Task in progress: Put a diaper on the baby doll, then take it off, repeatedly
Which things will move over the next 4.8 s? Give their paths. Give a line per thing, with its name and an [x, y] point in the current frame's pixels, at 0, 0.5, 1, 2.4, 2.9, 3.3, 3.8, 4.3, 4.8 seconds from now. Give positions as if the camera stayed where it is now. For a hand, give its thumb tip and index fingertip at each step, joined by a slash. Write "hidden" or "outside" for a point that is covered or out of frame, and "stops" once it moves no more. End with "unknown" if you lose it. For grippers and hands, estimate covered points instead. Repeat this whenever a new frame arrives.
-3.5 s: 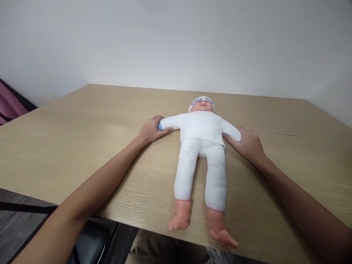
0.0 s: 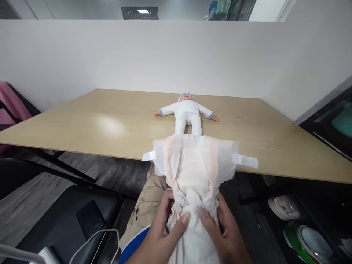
baby doll in white outfit: [188, 114] [188, 114] [188, 114] [190, 101] [191, 92] [188, 92] [185, 102] [185, 111] [184, 109]
white disposable diaper: [193, 192] [187, 194] [183, 194] [189, 166] [187, 152] [185, 141] [183, 126] stops
left hand: [186, 212]/[185, 198] [182, 191]/[178, 187] [178, 191]/[173, 183] [199, 109]/[203, 104] [199, 97]/[201, 93] [199, 99]/[200, 94] [195, 118]/[199, 110] [164, 136]/[176, 133] [170, 137]/[175, 135]
right hand: [200, 202]/[198, 189] [202, 188]/[208, 180] [179, 166]/[178, 152] [183, 151]/[180, 140] unknown

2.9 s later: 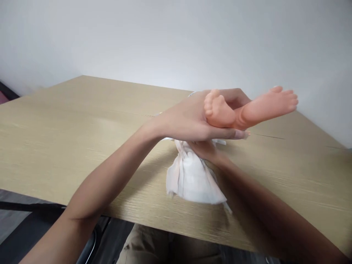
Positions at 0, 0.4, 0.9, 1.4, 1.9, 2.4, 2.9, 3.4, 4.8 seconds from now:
baby doll in white outfit: [225, 114] [218, 113] [205, 129] [198, 135] [198, 134] [196, 139] stops
white disposable diaper: [198, 216] [197, 199] [196, 175] [196, 175] [196, 175] [197, 160] [198, 129] [197, 140] [196, 145]
left hand: [250, 135]/[250, 120] [247, 137]/[248, 120] [229, 176]/[238, 156] [161, 170]/[180, 171] [170, 179]/[179, 172] [181, 155]/[182, 152] [192, 112]/[186, 113] [190, 118]/[181, 125] [218, 145]/[215, 130]

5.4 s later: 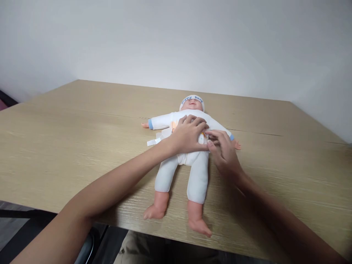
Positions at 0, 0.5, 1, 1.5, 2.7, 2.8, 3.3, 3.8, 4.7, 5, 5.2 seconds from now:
left hand: [210, 146]/[208, 130] [171, 128]/[173, 124] [172, 132]/[171, 132] [161, 139]/[152, 139] [180, 120]/[176, 121] [180, 120]/[175, 123] [176, 136]/[175, 136] [181, 160]/[174, 158] [179, 160]/[173, 162] [178, 154]/[168, 150] [180, 154]/[168, 145]
right hand: [208, 140]/[204, 133] [209, 145]/[201, 132] [176, 126]/[175, 121] [175, 127]/[176, 123] [181, 123]/[178, 115] [181, 123]/[178, 115] [191, 148]/[183, 144] [191, 161]/[197, 164] [187, 169]/[191, 163] [193, 162]/[200, 156] [195, 158]/[205, 156]

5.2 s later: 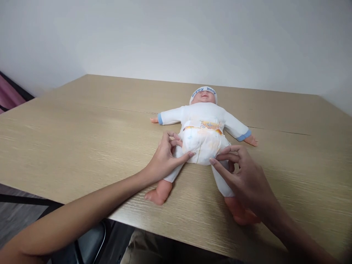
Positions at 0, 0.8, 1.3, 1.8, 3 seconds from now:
left hand: [193, 152]/[179, 142] [193, 150]/[190, 149] [194, 154]/[191, 150] [192, 144]/[192, 148] [180, 121]/[174, 111]
right hand: [211, 157]/[221, 155] [207, 157]/[210, 160] [206, 158]/[207, 161] [208, 157]/[209, 158] [223, 128]/[228, 112]

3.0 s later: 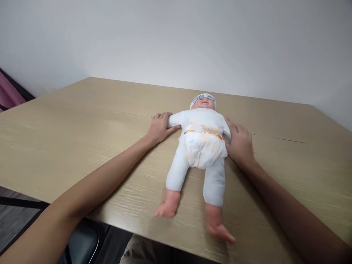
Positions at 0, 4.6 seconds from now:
left hand: [179, 125]/[173, 115] outside

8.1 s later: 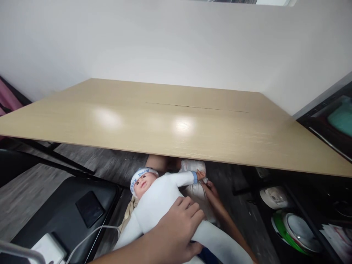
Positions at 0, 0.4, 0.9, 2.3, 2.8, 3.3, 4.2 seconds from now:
baby doll in white outfit: [173, 216] [173, 213] [171, 212] [159, 224] [190, 204] [189, 179] [184, 119]
white disposable diaper: [196, 188] [194, 181] [194, 185] [195, 168] hidden hidden hidden

